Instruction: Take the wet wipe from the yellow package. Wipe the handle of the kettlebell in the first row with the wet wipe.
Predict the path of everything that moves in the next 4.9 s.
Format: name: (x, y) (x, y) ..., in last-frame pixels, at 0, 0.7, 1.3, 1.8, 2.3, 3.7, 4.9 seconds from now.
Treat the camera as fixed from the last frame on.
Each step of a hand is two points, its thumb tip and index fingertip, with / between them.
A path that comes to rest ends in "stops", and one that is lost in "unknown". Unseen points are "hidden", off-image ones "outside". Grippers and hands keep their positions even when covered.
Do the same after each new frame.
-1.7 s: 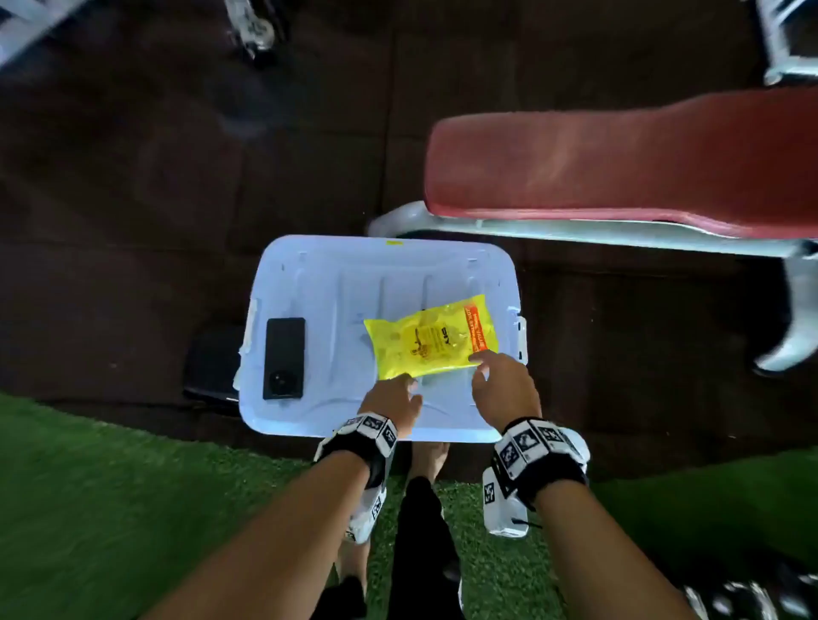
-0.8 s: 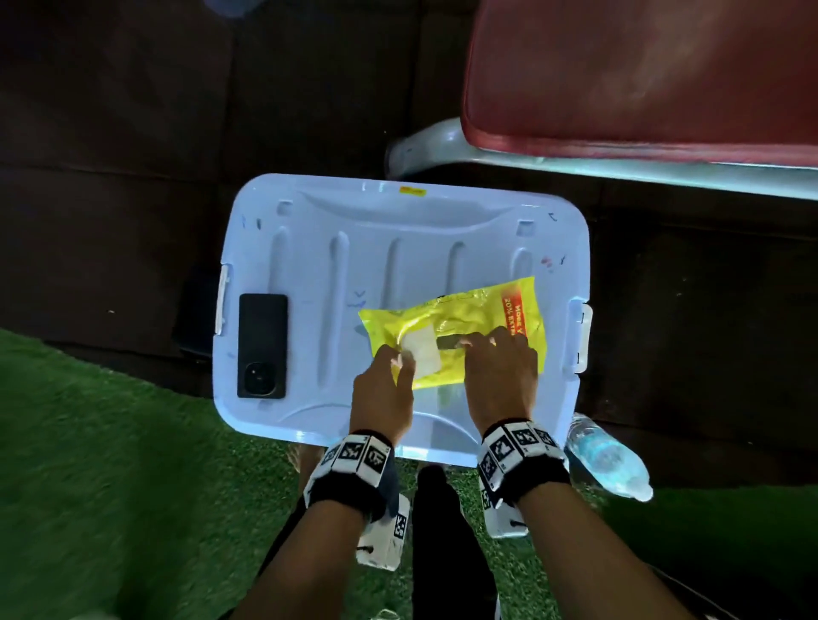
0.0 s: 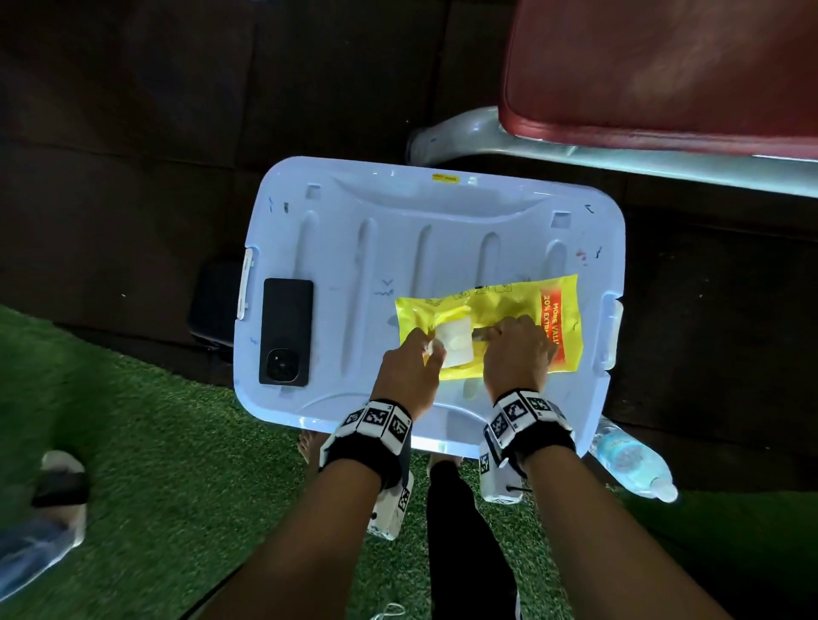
yellow wet wipe package: (488, 327) (488, 331) (496, 320) (506, 332) (523, 386) hidden hidden
white wet wipe: hidden (577, 318) (556, 328) (600, 367) outside outside outside
left hand: (442, 342)/(433, 349) (449, 345)/(440, 352) (509, 366)/(516, 323) (524, 382)/(522, 350) (603, 610)/(615, 598) (603, 614)/(625, 608) (605, 612)/(632, 604)
right hand: (501, 332)/(496, 336) (564, 327)/(565, 340) (556, 338)/(557, 337) (593, 371)/(595, 349) outside outside outside

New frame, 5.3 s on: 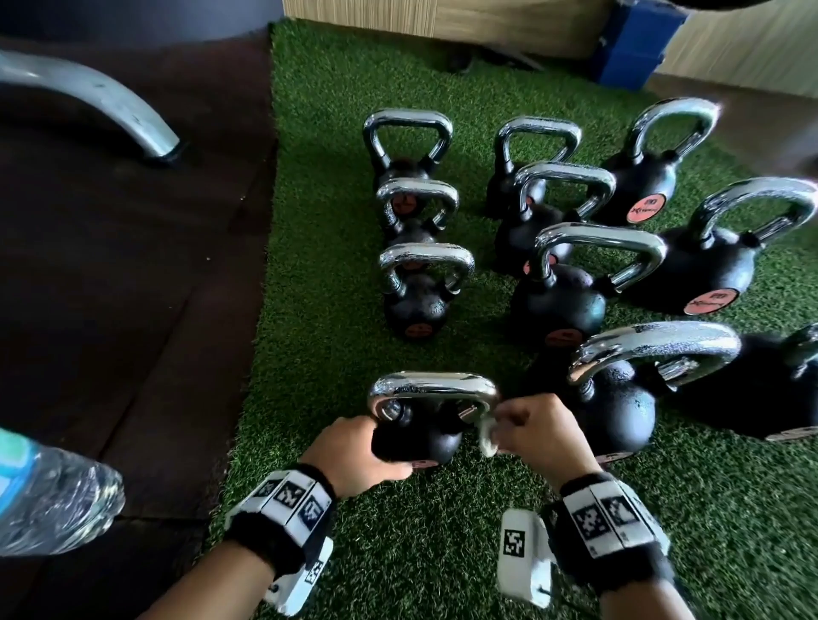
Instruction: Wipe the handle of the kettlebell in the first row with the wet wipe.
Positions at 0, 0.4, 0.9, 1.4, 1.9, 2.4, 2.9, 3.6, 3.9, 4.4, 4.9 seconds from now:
white wet wipe: (488, 433) (439, 449) (430, 375) (420, 385) (367, 390) (372, 402) (424, 373) (430, 359) (424, 390) (403, 450) (395, 457)
left hand: (412, 469)/(399, 451) (427, 436)/(443, 452) (423, 382)/(433, 343) (411, 397)/(428, 374) (358, 394)/(368, 367) (369, 416)/(360, 398) (427, 371)/(424, 363) (434, 363)/(440, 346) (420, 396)/(427, 377) (406, 450)/(416, 433) (397, 458)/(407, 442)
right hand: (489, 433)/(484, 424) (446, 469)/(461, 438) (474, 417)/(493, 399) (439, 415)/(458, 413) (441, 417)/(460, 415) (434, 426)/(460, 424) (442, 423)/(450, 399) (420, 416)/(428, 409) (422, 417)/(431, 419) (419, 416)/(445, 394) (426, 418)/(444, 396)

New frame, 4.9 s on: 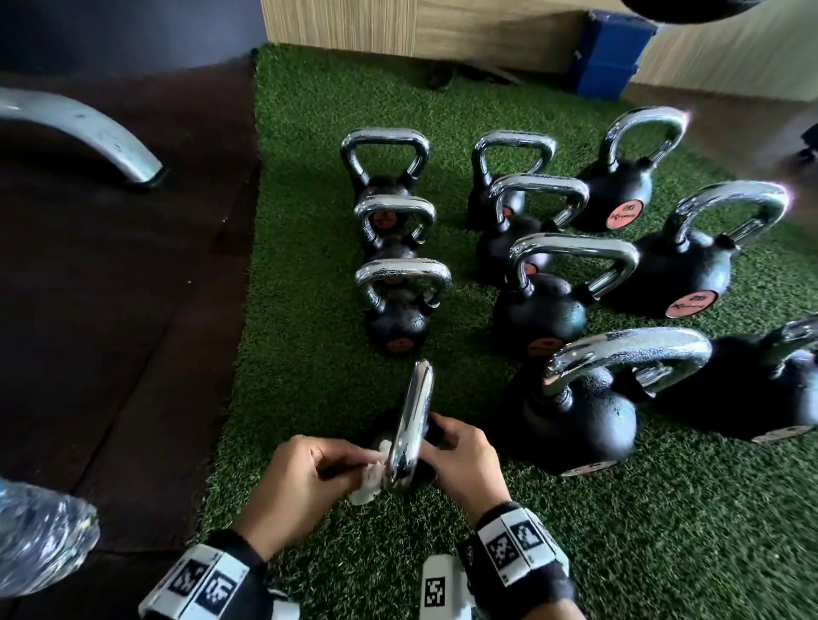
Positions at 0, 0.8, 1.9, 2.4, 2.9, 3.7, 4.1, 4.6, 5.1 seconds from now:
white wet wipe: (372, 477) (446, 382) (423, 377) (401, 399) (369, 453) (375, 456) (393, 437) (384, 405) (398, 386)
small black kettlebell with chrome handle: (406, 432) (411, 434) (404, 434) (401, 426) (383, 409) (383, 424) (389, 429) (399, 435) (404, 437)
left hand: (374, 477)/(383, 460) (348, 422)/(388, 361) (409, 502)/(406, 393) (406, 490)/(410, 397) (389, 464)/(396, 445) (391, 492)/(388, 456) (401, 502)/(421, 433) (399, 504)/(417, 415) (399, 508)/(418, 407)
right hand: (405, 434)/(425, 411) (448, 385)/(455, 377) (429, 388)/(421, 367) (402, 414)/(408, 396) (374, 457)/(377, 440) (372, 441)/(357, 440) (385, 440)/(370, 430) (390, 430)/(405, 408) (424, 402)/(429, 396)

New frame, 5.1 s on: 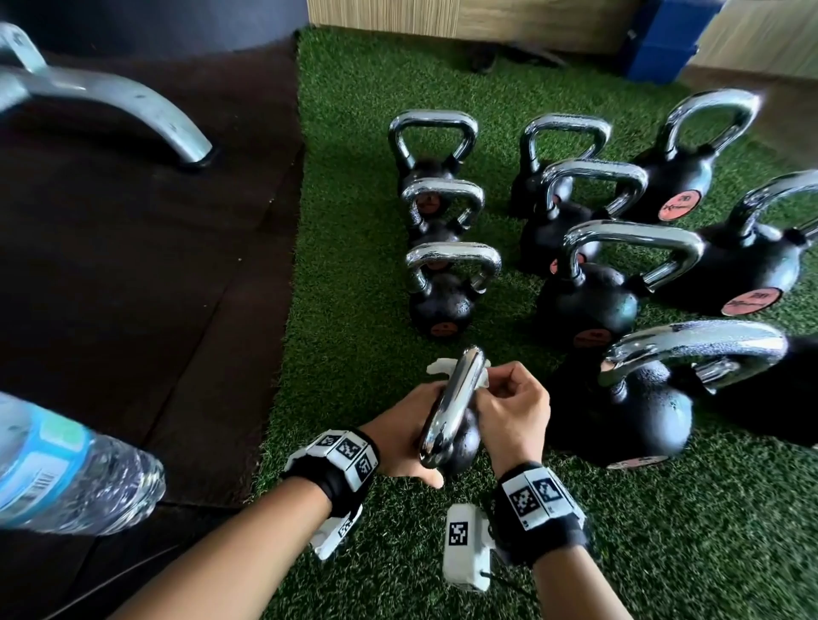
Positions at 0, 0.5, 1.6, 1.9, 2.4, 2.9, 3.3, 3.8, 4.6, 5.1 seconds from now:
white wet wipe: (447, 368) (443, 383) (553, 358) (512, 266) (470, 236) (455, 243) (486, 255) (495, 275) (471, 215) (438, 221)
small black kettlebell with chrome handle: (447, 291) (447, 291) (447, 291) (447, 291) (440, 287) (440, 291) (446, 291) (446, 293) (443, 257) (443, 257)
left hand: (443, 487)/(465, 390) (457, 489)/(462, 385) (374, 381)/(419, 350) (382, 337)/(393, 307) (438, 315)/(426, 292) (441, 314)/(444, 284) (443, 311)/(442, 297) (445, 310)/(442, 304) (418, 194)/(426, 185) (442, 207)/(444, 203)
right hand: (472, 386)/(479, 379) (471, 389)/(484, 393) (570, 356)/(549, 336) (516, 252)/(509, 260) (478, 235)/(468, 214) (458, 242)/(448, 236) (494, 252)/(488, 243) (496, 266)/(492, 254) (485, 219)/(479, 201) (476, 228)/(475, 202)

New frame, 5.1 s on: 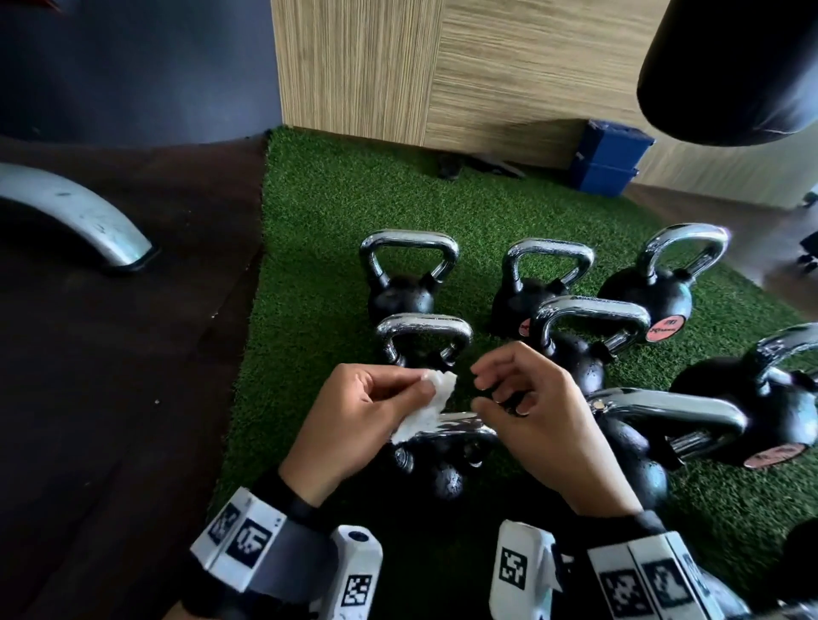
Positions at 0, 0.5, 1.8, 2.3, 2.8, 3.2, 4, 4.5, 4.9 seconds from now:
white wet wipe: (428, 401) (429, 421) (401, 427) (433, 410) (449, 404) (435, 457) (408, 497) (431, 399) (477, 389)
left hand: (434, 385)/(435, 374) (427, 421)/(439, 402) (408, 425)/(393, 411) (435, 412)/(433, 401) (448, 404)/(446, 383) (435, 457)/(437, 442) (416, 492)/(418, 472) (421, 397)/(422, 391) (421, 452)/(428, 377)
right hand: (479, 408)/(478, 379) (453, 486)/(459, 451) (469, 519)/(478, 502) (435, 469)/(431, 451) (438, 470)/(433, 451) (438, 475)/(433, 452) (443, 465)/(451, 446) (429, 422)/(436, 377) (480, 391)/(490, 373)

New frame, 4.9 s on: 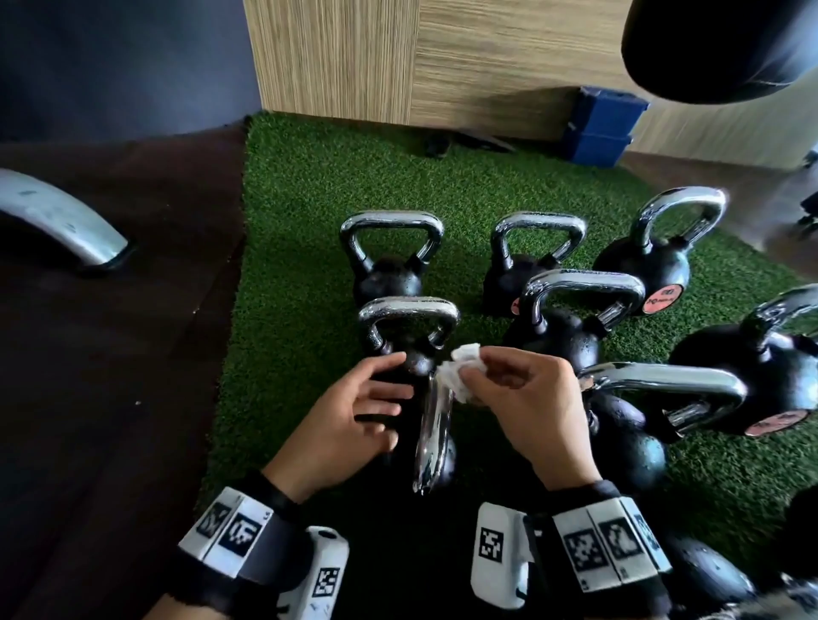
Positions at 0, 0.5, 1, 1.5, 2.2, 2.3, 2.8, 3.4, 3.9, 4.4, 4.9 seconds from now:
white wet wipe: (460, 371) (454, 394) (448, 379) (429, 416) (406, 471) (410, 469) (422, 467) (416, 417) (410, 405) (421, 389) (458, 391)
small black kettlebell with chrome handle: (429, 441) (425, 439) (421, 435) (415, 427) (401, 417) (400, 419) (408, 427) (415, 435) (419, 438) (419, 437) (423, 443)
left hand: (405, 438)/(409, 362) (440, 509)/(429, 383) (431, 503)/(418, 376) (424, 495)/(423, 385) (414, 489)/(413, 432) (414, 491)/(414, 414) (421, 506)/(429, 390) (423, 504)/(437, 405) (425, 510)/(428, 387) (424, 509)/(429, 387) (451, 515)/(424, 385)
right hand: (463, 373)/(473, 354) (437, 411)/(440, 399) (448, 389)/(447, 367) (425, 419)/(429, 402) (408, 476)/(414, 453) (409, 468)/(405, 444) (415, 457)/(400, 451) (415, 436)/(407, 420) (422, 411)/(429, 402) (433, 399)/(444, 405) (451, 391)/(446, 357)

